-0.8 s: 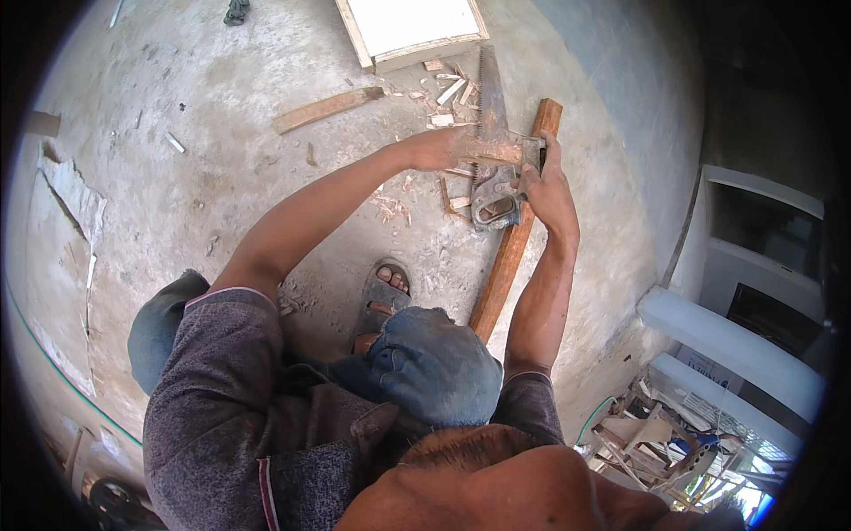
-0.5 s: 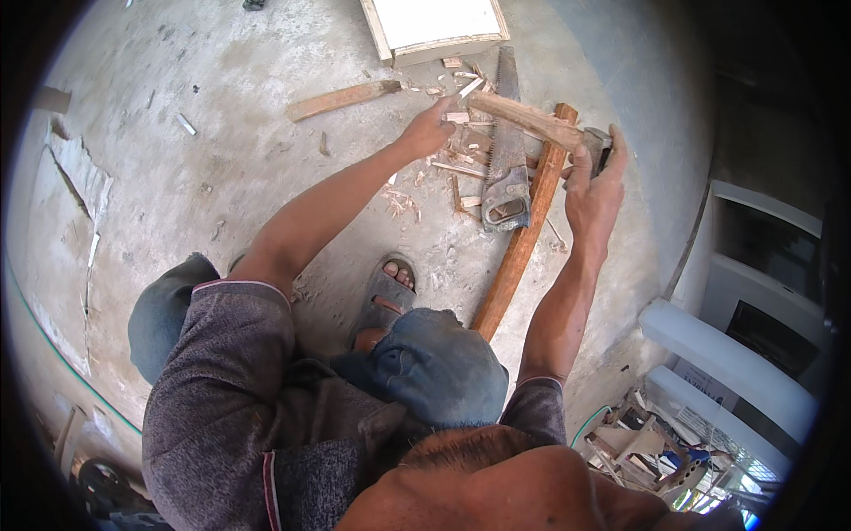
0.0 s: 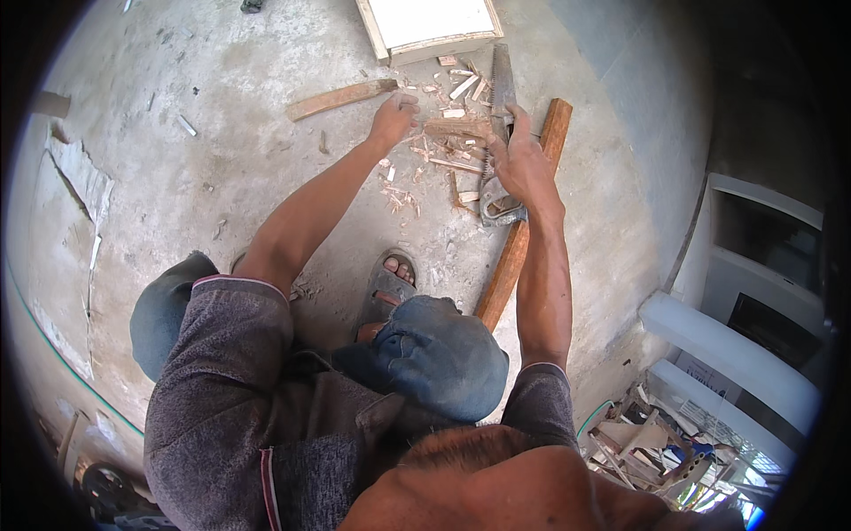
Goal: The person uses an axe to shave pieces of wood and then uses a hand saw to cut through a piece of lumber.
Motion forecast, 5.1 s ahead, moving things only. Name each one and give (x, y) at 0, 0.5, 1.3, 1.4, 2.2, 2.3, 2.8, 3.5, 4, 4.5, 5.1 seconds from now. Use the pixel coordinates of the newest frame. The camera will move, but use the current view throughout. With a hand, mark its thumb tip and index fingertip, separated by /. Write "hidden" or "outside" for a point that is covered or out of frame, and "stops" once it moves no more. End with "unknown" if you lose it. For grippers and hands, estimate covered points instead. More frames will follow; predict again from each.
axe with rough wooden handle: (476, 129) (670, 131) (467, 129) (465, 132) (478, 191) (468, 198) (452, 188) (421, 130) (431, 137) (515, 158) (442, 107)
left hand: (414, 107)/(416, 101) (390, 88)/(392, 83) (423, 109)/(429, 97) (431, 115)/(438, 100) (471, 204)/(478, 178) (472, 209)/(480, 181) (474, 171)/(473, 180) (439, 63)/(445, 69) (390, 63)/(409, 79) (453, 125)/(468, 155) (431, 35)/(438, 37)
right hand: (497, 131)/(517, 103) (690, 201)/(717, 187) (481, 136)/(499, 131) (480, 139)/(498, 133) (501, 206)/(523, 181) (499, 208)/(515, 182) (483, 191)/(479, 181) (431, 167)/(414, 165) (443, 196)/(432, 181) (525, 144)/(529, 141) (423, 101)/(434, 97)

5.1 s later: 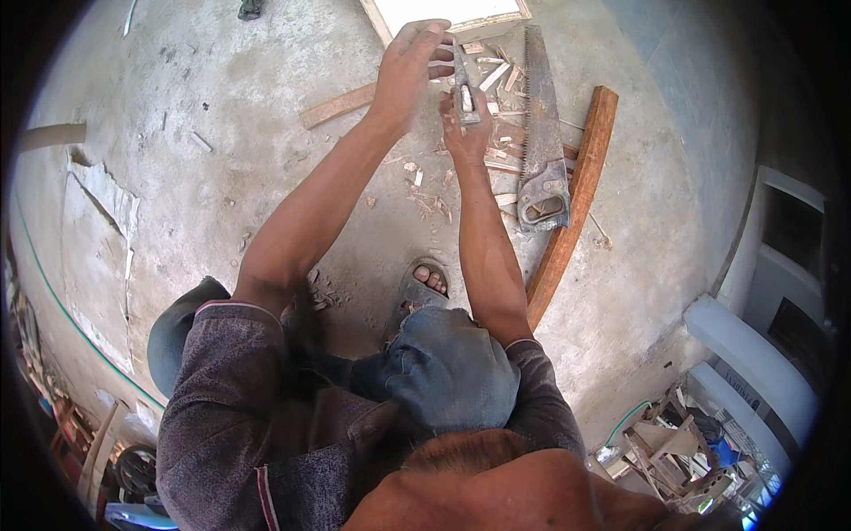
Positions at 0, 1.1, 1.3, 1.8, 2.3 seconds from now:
axe with rough wooden handle: (465, 101) (465, 97) (476, 110) (696, 176) (496, 112)
left hand: (433, 23)/(446, 24) (474, 36)/(479, 33) (510, 63)/(504, 53) outside/(436, 1) (520, 80)/(514, 56)
right hand: (444, 96)/(456, 90) (445, 102)/(462, 85) (446, 112)/(467, 87) (667, 161)/(677, 131) (464, 109)/(489, 87)

